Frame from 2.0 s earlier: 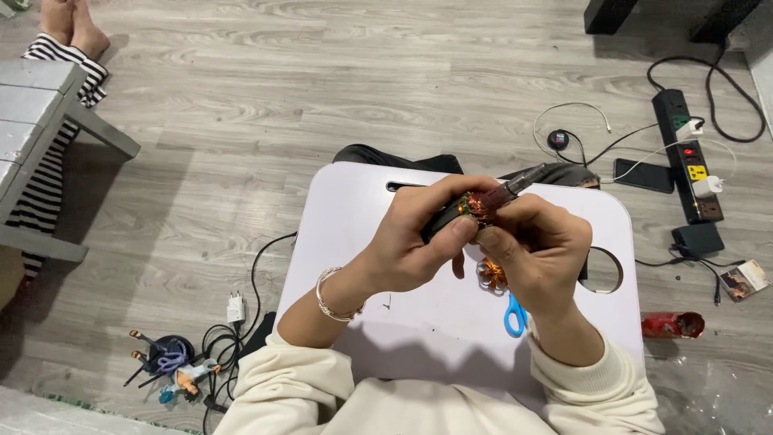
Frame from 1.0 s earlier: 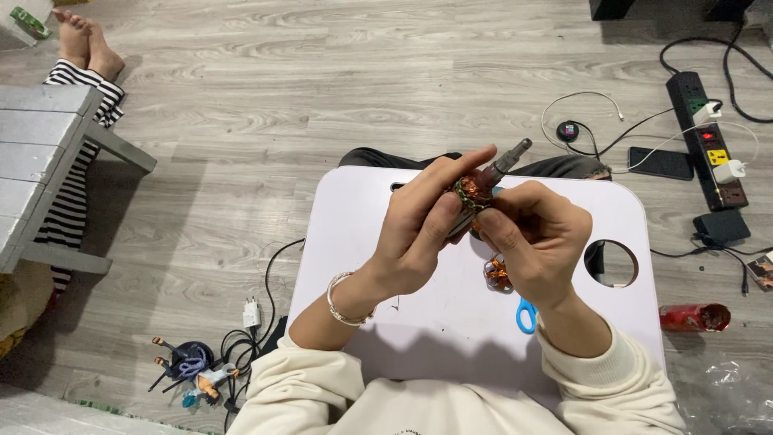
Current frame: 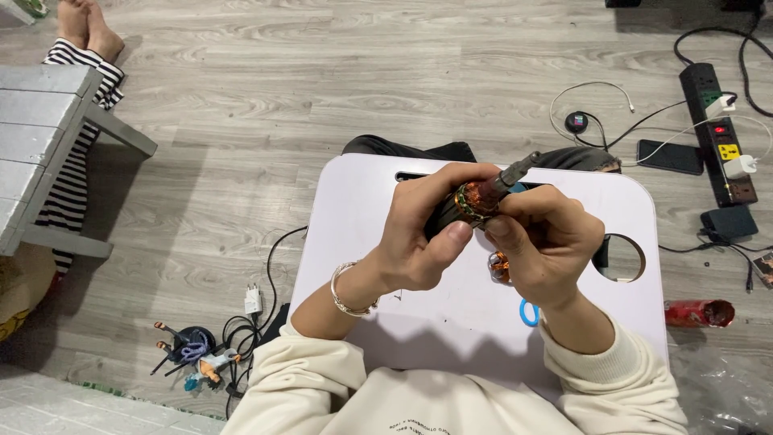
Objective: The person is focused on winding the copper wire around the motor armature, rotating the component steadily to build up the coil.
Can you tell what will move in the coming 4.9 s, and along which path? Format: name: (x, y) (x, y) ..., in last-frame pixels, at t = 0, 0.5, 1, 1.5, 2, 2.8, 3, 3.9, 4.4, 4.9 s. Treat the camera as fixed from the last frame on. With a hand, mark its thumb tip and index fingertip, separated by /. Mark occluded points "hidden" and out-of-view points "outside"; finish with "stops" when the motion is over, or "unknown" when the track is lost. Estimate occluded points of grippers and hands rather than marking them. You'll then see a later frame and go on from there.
motor armature with copper windings and steel shaft: (477, 199) (477, 201) (480, 184) (489, 187) (480, 193) (486, 197) (487, 191) (485, 192) (479, 199) (474, 210)
left hand: (466, 218)/(500, 171) (462, 215)/(501, 182) (470, 199)/(504, 147) (461, 187)/(503, 154) (469, 208)/(500, 154) (466, 217)/(496, 159) (470, 208)/(497, 147) (464, 200)/(494, 157) (466, 220)/(497, 170) (467, 226)/(492, 187)
right hand: (497, 217)/(497, 222) (489, 220)/(493, 228) (493, 201)/(496, 204) (500, 202)/(504, 207) (500, 205)/(502, 209) (506, 215)/(512, 220) (503, 210)/(516, 215) (502, 212)/(511, 210) (497, 218)/(508, 215) (496, 228)/(507, 224)

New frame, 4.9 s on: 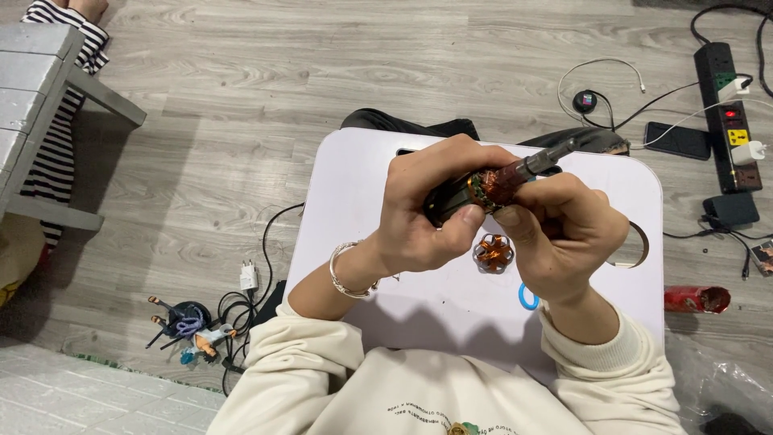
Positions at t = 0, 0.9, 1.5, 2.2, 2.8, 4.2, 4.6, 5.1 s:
motor armature with copper windings and steel shaft: (488, 188) (492, 181) (502, 167) (501, 165) (496, 168) (505, 165) (499, 175) (500, 178)
left hand: (481, 206)/(508, 165) (488, 200)/(516, 164) (484, 172)/(522, 140) (493, 185)/(522, 141) (490, 188)/(517, 144) (487, 178)/(526, 122) (485, 199)/(522, 142) (492, 199)/(526, 153)
right hand: (507, 209)/(518, 205) (504, 204)/(519, 202) (519, 188)/(525, 190) (520, 178)/(523, 184) (513, 179)/(517, 186) (524, 179)/(522, 187) (527, 185)/(527, 193) (523, 188)/(524, 197)

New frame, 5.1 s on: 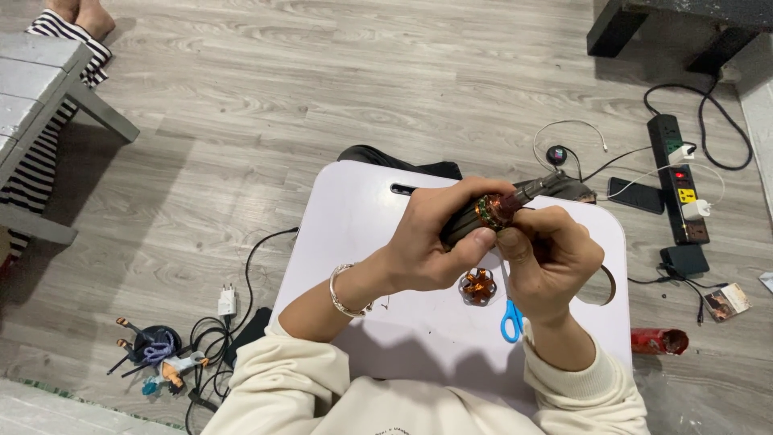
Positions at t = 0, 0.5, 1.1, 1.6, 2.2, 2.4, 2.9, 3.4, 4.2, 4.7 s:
motor armature with copper windings and steel shaft: (494, 210) (499, 202) (445, 160) (469, 180) (448, 189) (446, 196) (467, 185) (467, 183) (467, 199) (464, 201)
left hand: (487, 228)/(517, 190) (499, 222)/(517, 188) (446, 176)/(463, 147) (468, 194)/(492, 166) (443, 204)/(475, 174) (435, 210)/(475, 182) (465, 205)/(486, 168) (465, 196)/(483, 162) (472, 220)/(499, 185) (470, 225)/(488, 187)
right hand: (512, 222)/(512, 230) (517, 223)/(522, 226) (532, 321)/(535, 298) (520, 430)/(514, 419) (492, 243)/(526, 239) (488, 212)/(478, 190) (513, 199)/(496, 183) (490, 211)/(502, 220) (482, 223)/(488, 215) (483, 218)/(490, 209)

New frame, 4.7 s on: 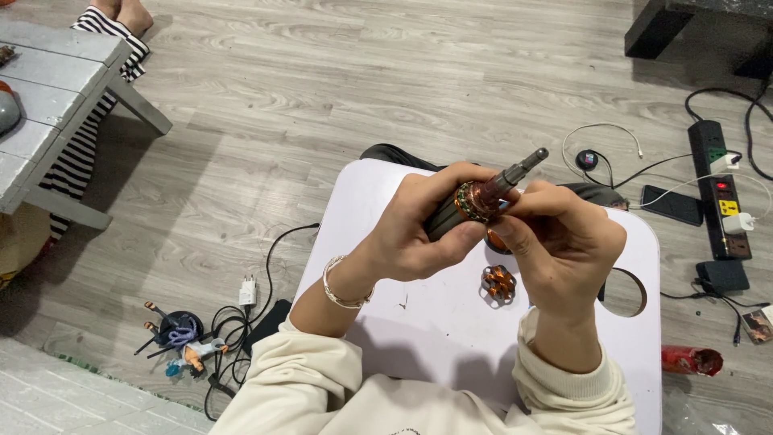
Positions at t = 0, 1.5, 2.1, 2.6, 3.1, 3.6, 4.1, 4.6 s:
motor armature with copper windings and steel shaft: (477, 201) (471, 198) (475, 198) (476, 194) (461, 190) (481, 186) (471, 199) (471, 206)
left hand: (482, 226)/(503, 187) (498, 210)/(480, 183) (495, 202)/(485, 182) (478, 192)/(484, 176) (496, 210)/(492, 177) (482, 201)/(505, 150) (460, 216)/(488, 178) (457, 221)/(495, 187)
right hand: (496, 219)/(504, 211) (486, 229)/(490, 228) (485, 229)/(486, 228) (480, 227)/(482, 225) (495, 217)/(499, 207) (503, 207)/(510, 207) (495, 215)/(505, 216) (496, 216)/(509, 217)

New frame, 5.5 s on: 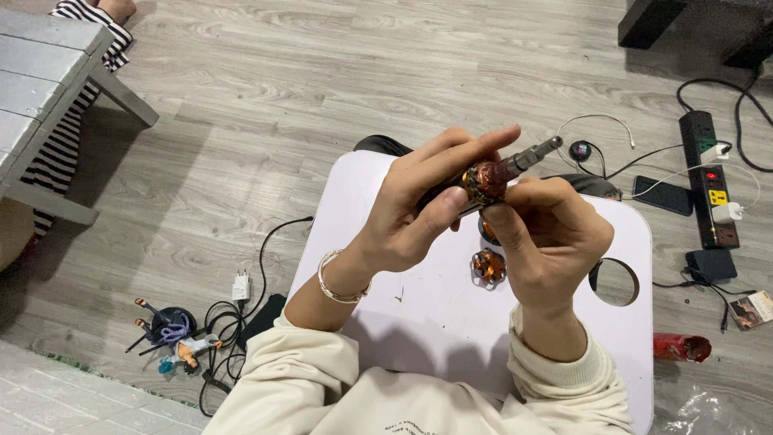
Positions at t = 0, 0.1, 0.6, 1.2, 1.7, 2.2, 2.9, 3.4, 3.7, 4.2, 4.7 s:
left hand: (458, 191)/(506, 131) (460, 187)/(509, 133) (469, 203)/(516, 143) (464, 180)/(513, 131) (483, 206)/(514, 155) (468, 187)/(508, 160) (470, 182)/(514, 157) (464, 190)/(511, 149) (458, 195)/(508, 158) (468, 206)/(517, 171) (470, 216)/(518, 186)
right hand: (492, 206)/(505, 206) (494, 206)/(510, 207) (493, 208)/(506, 206) (502, 202)/(513, 199) (501, 212)/(512, 205) (498, 206)/(508, 206) (496, 192)/(496, 206) (491, 199)/(494, 213) stops

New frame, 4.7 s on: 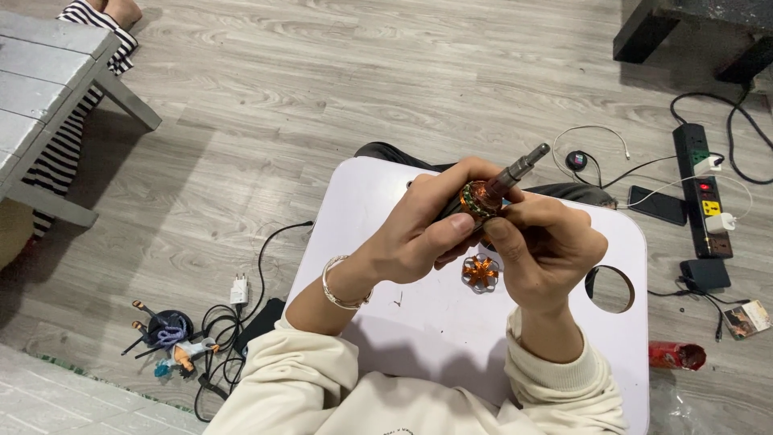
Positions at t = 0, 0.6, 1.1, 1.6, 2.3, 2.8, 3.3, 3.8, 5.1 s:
motor armature with copper windings and steel shaft: (481, 199) (477, 200) (484, 188) (474, 196) (493, 184) (490, 190) (479, 196) stops
left hand: (473, 220)/(519, 192) (469, 222)/(494, 180) (463, 198)/(502, 162) (467, 216)/(502, 182) (475, 195)/(514, 159) (470, 195)/(513, 160) (473, 214)/(497, 175) (462, 203)/(495, 176) (473, 221)/(500, 188)
right hand: (491, 214)/(496, 223) (491, 217)/(495, 222) (484, 201)/(494, 218) (487, 212)/(490, 225) (496, 199)/(503, 212) (499, 211)/(506, 217) (491, 216)/(500, 221) (490, 220)/(501, 224) (489, 224)/(496, 219)

